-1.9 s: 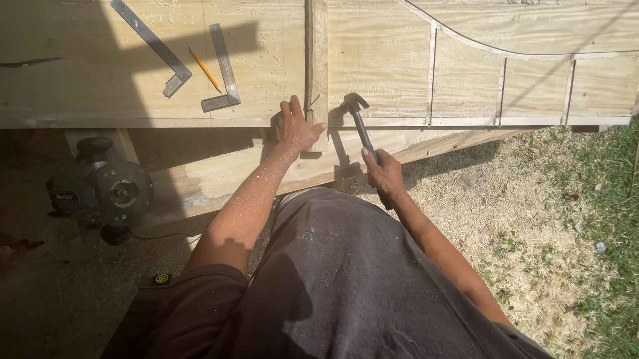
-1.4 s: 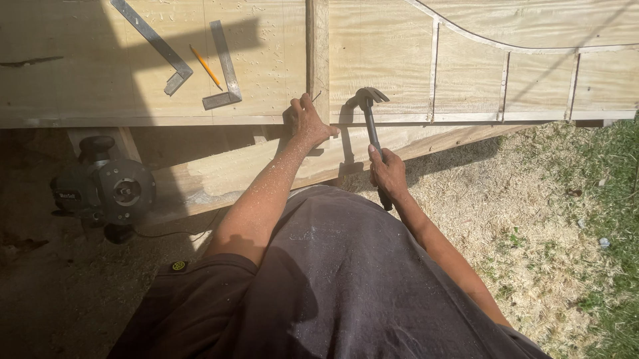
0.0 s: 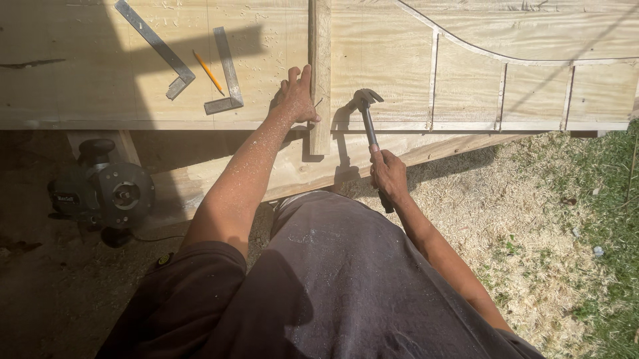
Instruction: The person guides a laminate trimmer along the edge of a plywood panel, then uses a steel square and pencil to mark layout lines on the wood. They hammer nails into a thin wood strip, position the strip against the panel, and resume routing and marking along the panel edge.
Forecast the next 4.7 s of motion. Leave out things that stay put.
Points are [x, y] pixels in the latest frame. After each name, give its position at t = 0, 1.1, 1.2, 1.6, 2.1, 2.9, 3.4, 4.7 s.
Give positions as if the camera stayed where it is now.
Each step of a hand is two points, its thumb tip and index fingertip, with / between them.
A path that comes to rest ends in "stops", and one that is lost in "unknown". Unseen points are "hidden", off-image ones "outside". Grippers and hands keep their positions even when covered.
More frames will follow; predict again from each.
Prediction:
claw hammer: [372, 140] outside outside outside outside [377, 145] [355, 146] [148, 87]
wood strip with nails: [321, 60] [322, 32] [321, 33] [320, 29] [321, 30] [322, 50] [321, 47] [319, 23]
left hand: [316, 122]/[307, 68] [329, 91]/[328, 53] [327, 92]/[325, 61] [330, 97]/[330, 38] [327, 97]/[330, 43] [327, 91]/[332, 33] [328, 83]/[327, 32] [142, 155]/[121, 143]
right hand: [374, 145]/[371, 164] outside/[362, 25] outside/[362, 17] outside outside/[363, 13] [371, 152]/[369, 151] [361, 158]/[370, 167] [158, 98]/[164, 91]

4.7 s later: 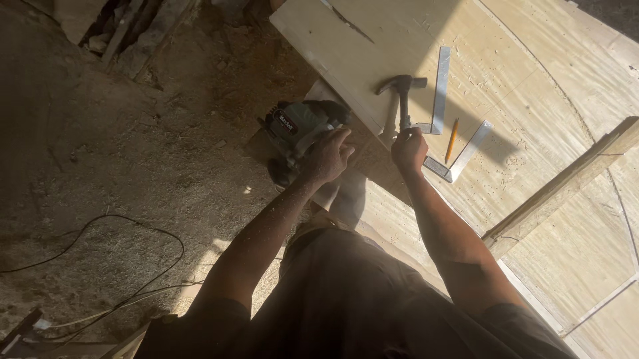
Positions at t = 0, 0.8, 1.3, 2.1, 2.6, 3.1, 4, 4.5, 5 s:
gray-green electric router (trimmer): [303, 135] [304, 144] [369, 211] outside [597, 328] [630, 241] outside stops
left hand: [352, 150]/[347, 130] [290, 163]/[300, 168] [347, 210]/[359, 217] [497, 310]/[497, 301] [507, 277]/[520, 276] [558, 253]/[545, 220] [591, 225]/[575, 211] [599, 220]/[581, 209] [598, 220]/[580, 209]
right hand: [400, 128]/[406, 127] [334, 128]/[346, 131] [405, 196]/[407, 173] outside [623, 333]/outside outside outside stops

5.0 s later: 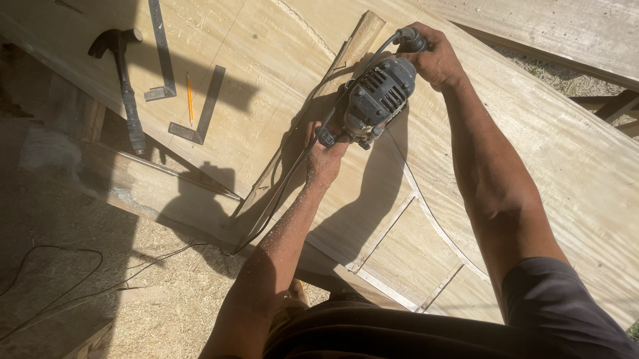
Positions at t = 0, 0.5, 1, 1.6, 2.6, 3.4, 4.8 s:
gray-green electric router (trimmer): [378, 98] [374, 97] [373, 95] [377, 101] [373, 110] [368, 119] [343, 154]
left hand: [350, 135]/[335, 128] [347, 132]/[332, 128] [346, 136]/[330, 126] [347, 137]/[334, 128] [345, 144]/[326, 128] [340, 154]/[320, 141] [318, 187]/[293, 159]
right hand: [391, 57]/[395, 40] [392, 55]/[396, 42] [391, 54]/[395, 43] [395, 58]/[398, 46] [396, 67]/[396, 57] [386, 77]/[390, 69] [356, 116]/[360, 106]

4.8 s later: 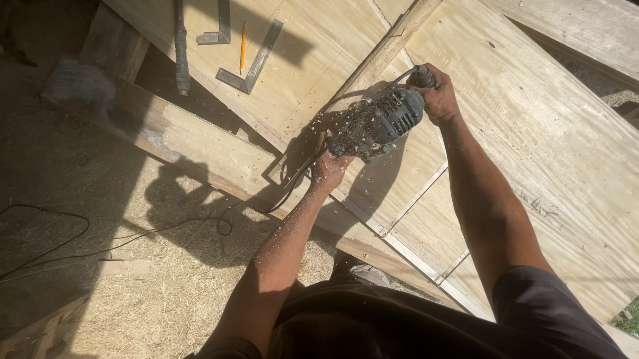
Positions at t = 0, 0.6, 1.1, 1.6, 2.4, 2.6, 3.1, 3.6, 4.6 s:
gray-green electric router (trimmer): [384, 122] [366, 141] [356, 154] [347, 165] [336, 178] [335, 179] [330, 186] [327, 188] [306, 213]
left hand: [356, 152]/[331, 124] [346, 169]/[317, 138] [336, 177]/[305, 149] [328, 188]/[309, 159] [321, 195]/[296, 169] [318, 198]/[297, 174] [315, 202]/[296, 182] [311, 207]/[295, 187] [295, 218]/[278, 206]
right hand: [403, 86]/[408, 77] [390, 103]/[394, 93] [380, 115]/[386, 107] [372, 123]/[377, 115] [360, 135]/[363, 128] [355, 138]/[359, 131] [351, 142]/[355, 134] [349, 145]/[352, 138] [332, 172]/[332, 156]

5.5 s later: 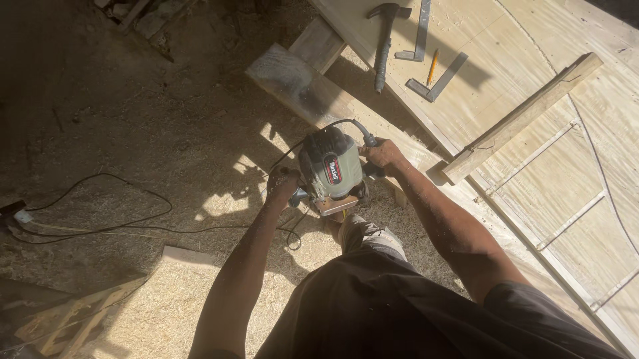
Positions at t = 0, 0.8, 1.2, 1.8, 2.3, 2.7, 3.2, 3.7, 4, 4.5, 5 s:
claw hammer: [384, 45] [384, 45] [384, 45] [384, 45] [388, 41] [434, 27] [521, 140] [570, 191] [598, 195] [579, 180] [485, 143]
wood strip with nails: [522, 119] [522, 119] [522, 119] [522, 119] [522, 119] [522, 119] [522, 119] [535, 120] [527, 120] [567, 106] [429, 80]
gray-green electric router (trimmer): [332, 170] [308, 91] [308, 70] [296, 65] stops
left hand: [298, 173]/[293, 172] [283, 84]/[280, 88] [295, 63]/[295, 67] [325, 33]/[325, 21] [353, 71]/[352, 66] [382, 96]/[380, 94] [430, 167]/[422, 159] [469, 194]/[444, 185] [469, 197]/[448, 191] [504, 172]/[489, 172] [389, 155]/[387, 159]
right hand: [358, 148]/[364, 147] [332, 101]/[334, 116] [326, 90]/[322, 105] [359, 86]/[372, 106] [364, 74]/[382, 75] [420, 57]/[424, 45] [500, 155]/[498, 153] [588, 202]/[557, 199] [571, 184]/[574, 189] [582, 179]/[578, 167] [456, 138]/[459, 129]

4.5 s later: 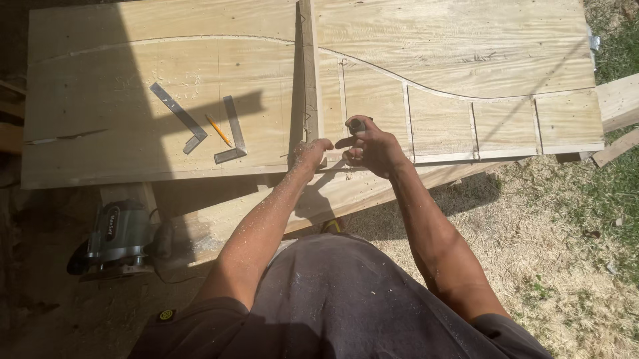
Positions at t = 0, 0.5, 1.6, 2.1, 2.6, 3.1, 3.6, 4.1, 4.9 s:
claw hammer: [355, 135] [283, 172] outside outside outside outside outside outside outside
wood strip with nails: [310, 70] [203, 174] outside outside outside outside outside outside outside
left hand: [331, 144]/[326, 150] [247, 237]/[251, 238] outside outside outside outside outside outside outside
right hand: [356, 133]/[348, 122] [267, 185]/[264, 171] outside outside outside outside outside outside outside

